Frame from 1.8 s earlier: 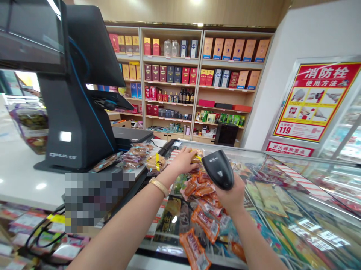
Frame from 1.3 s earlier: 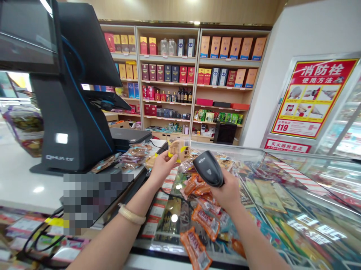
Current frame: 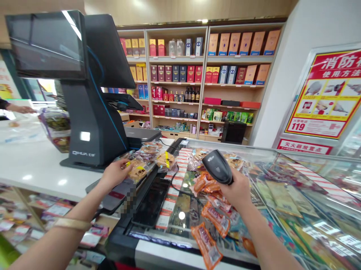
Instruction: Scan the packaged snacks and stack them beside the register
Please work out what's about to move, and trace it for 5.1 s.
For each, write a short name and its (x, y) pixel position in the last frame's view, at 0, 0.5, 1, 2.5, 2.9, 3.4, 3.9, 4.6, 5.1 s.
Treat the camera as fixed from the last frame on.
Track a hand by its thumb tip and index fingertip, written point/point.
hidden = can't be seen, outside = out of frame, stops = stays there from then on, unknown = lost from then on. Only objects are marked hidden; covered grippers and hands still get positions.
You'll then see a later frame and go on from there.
black handheld barcode scanner: (218, 167) (220, 166) (224, 164) (208, 173) (209, 172) (217, 166) (221, 165) (209, 171) (208, 173)
clear snack packet with blue label: (196, 160) (196, 160) (203, 156) (157, 155) (143, 165) stops
clear snack packet with purple label: hidden hidden hidden hidden (197, 159) (197, 159) (200, 157) (184, 152) (176, 148)
left hand: (134, 165)/(131, 163) (155, 162)/(156, 157) (205, 162)/(198, 149) (152, 164)/(155, 146) (141, 176)/(143, 162) (159, 169)/(159, 153) (202, 168)/(197, 153) (176, 162)/(185, 144) (168, 157)/(172, 138)
right hand: (218, 177)/(217, 169) (220, 175)/(220, 170) (223, 173)/(226, 174) (214, 185)/(209, 174) (216, 183)/(211, 173) (220, 177)/(218, 169) (222, 175)/(222, 169) (216, 183)/(211, 174) (214, 183)/(210, 175)

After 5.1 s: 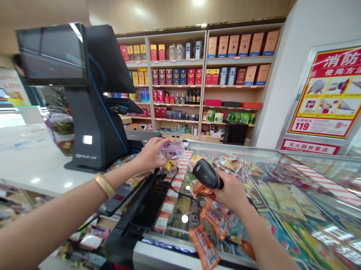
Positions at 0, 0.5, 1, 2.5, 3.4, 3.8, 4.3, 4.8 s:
black handheld barcode scanner: (207, 174) (209, 173) (217, 167) (202, 180) (207, 174) (218, 166) (218, 166) (214, 167)
clear snack packet with purple label: (173, 149) (129, 158) (122, 163) stops
clear snack packet with yellow label: (197, 160) (197, 160) (197, 160) (179, 162) (152, 165) stops
clear snack packet with purple label: hidden hidden hidden (197, 163) (197, 163) (197, 163) (199, 161) (190, 147)
left hand: (167, 159)/(171, 140) (132, 165)/(125, 153) (158, 159)/(156, 145) (171, 171)/(179, 150) (151, 174)/(151, 157) (172, 175)/(175, 155) (202, 171)/(197, 162) (184, 145)/(191, 154)
right hand: (213, 185)/(209, 177) (214, 183)/(210, 175) (220, 178)/(218, 172) (210, 191)/(204, 181) (214, 184)/(209, 175) (220, 177)/(218, 170) (220, 176)/(219, 170) (218, 179)/(216, 174)

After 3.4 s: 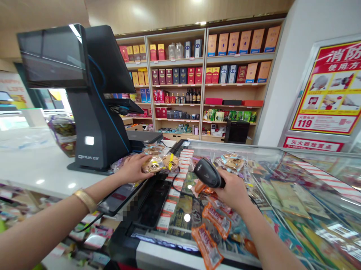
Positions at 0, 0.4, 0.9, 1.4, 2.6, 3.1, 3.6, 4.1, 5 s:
black handheld barcode scanner: (209, 173) (219, 164) (220, 165) (216, 166) (212, 170) (216, 168) (220, 166) (218, 165) (204, 174)
clear snack packet with purple label: (196, 161) (196, 161) (201, 160) (192, 146) (152, 141) (140, 155) (144, 154) stops
clear snack packet with purple label: hidden hidden hidden hidden (196, 163) (196, 163) (201, 165) (197, 162) (185, 155)
left hand: (153, 173)/(153, 157) (174, 174)/(176, 155) (204, 170)/(199, 161) (185, 144)/(193, 153) (154, 147)/(153, 138) (145, 158)/(144, 146) (200, 175)/(204, 163) unknown
right hand: (216, 183)/(210, 174) (221, 175)/(220, 169) (222, 175)/(221, 169) (220, 178)/(218, 173) (217, 181)/(213, 173) (220, 178)/(218, 172) (222, 175)/(221, 170) (221, 175)/(220, 170) (213, 185)/(208, 178)

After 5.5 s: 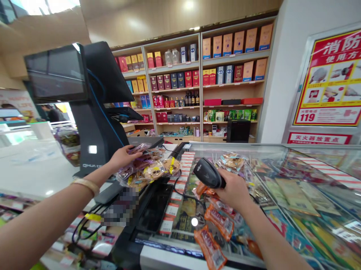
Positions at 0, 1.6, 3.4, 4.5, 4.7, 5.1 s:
black handheld barcode scanner: (209, 173) (214, 166) (218, 167) (257, 159) (256, 160) (246, 168)
clear snack packet with purple label: (139, 149) (154, 154) hidden hidden hidden hidden
clear snack packet with blue label: (232, 161) (232, 161) (232, 161) (227, 157) (222, 156) (202, 157)
right hand: (217, 185)/(211, 175) (218, 177)/(216, 172) (221, 177)/(220, 172) (257, 169)/(258, 165) (256, 170)/(257, 166) (245, 178)/(246, 178)

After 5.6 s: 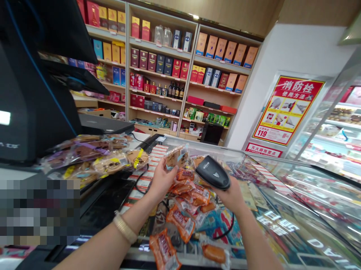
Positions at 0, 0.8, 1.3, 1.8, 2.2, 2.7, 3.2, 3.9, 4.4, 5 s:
black handheld barcode scanner: (213, 173) (219, 171) (229, 165) (225, 166) (222, 166) (211, 172) (216, 170) (234, 164) (231, 163) (224, 165)
clear snack packet with blue label: (176, 157) (117, 143) (117, 143) (117, 143) (117, 143) (117, 143) (117, 143) hidden hidden hidden
clear snack packet with blue label: (197, 162) (197, 162) (197, 162) (206, 164) (185, 151) (192, 154) (151, 139) (124, 147) stops
clear snack packet with purple label: hidden hidden hidden hidden (204, 166) (204, 166) (204, 166) (204, 166) (211, 169) (197, 150)
left hand: (180, 164)/(174, 158) (124, 150)/(127, 145) (175, 162)/(175, 157) (202, 175)/(207, 161) (178, 152)/(181, 153) (185, 157)/(187, 152) (147, 145)/(151, 142) (172, 154)/(173, 150) (199, 178)/(209, 165) (189, 154)/(187, 159)
right hand: (211, 183)/(210, 181) (216, 181)/(216, 181) (223, 174)/(225, 173) (221, 174)/(223, 173) (219, 176)/(221, 176) (209, 181)/(210, 175) (215, 179)/(215, 173) (227, 172)/(230, 172) (227, 171)/(228, 171) (222, 175)/(221, 171)

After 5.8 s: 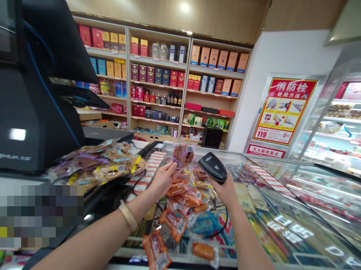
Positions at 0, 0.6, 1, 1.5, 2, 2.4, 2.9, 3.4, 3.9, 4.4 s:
black handheld barcode scanner: (213, 167) (216, 168) (225, 164) (222, 164) (214, 167) (201, 175) (204, 175) (206, 175) (218, 168) (216, 167)
clear snack packet with purple label: (183, 155) (107, 140) (97, 149) (97, 149) (97, 149) (97, 149) (97, 149) hidden hidden hidden
clear snack packet with purple label: (199, 171) (199, 171) (199, 171) (200, 171) (186, 157) (178, 156) (161, 147) (98, 145) stops
left hand: (178, 163)/(178, 164) (99, 143)/(107, 139) (177, 163)/(176, 161) (199, 172)/(191, 159) (184, 154)/(181, 150) (174, 151)/(172, 145) (157, 144)/(153, 139) (93, 136)/(87, 137) (170, 161)/(170, 152) (202, 182)/(196, 174)
right hand: (209, 176)/(209, 173) (211, 176)/(213, 177) (220, 172)/(223, 172) (219, 172)/(221, 173) (215, 177)/(214, 174) (201, 185)/(201, 180) (205, 185)/(203, 179) (206, 185)/(205, 182) (219, 177)/(218, 174) (217, 177)/(215, 170)

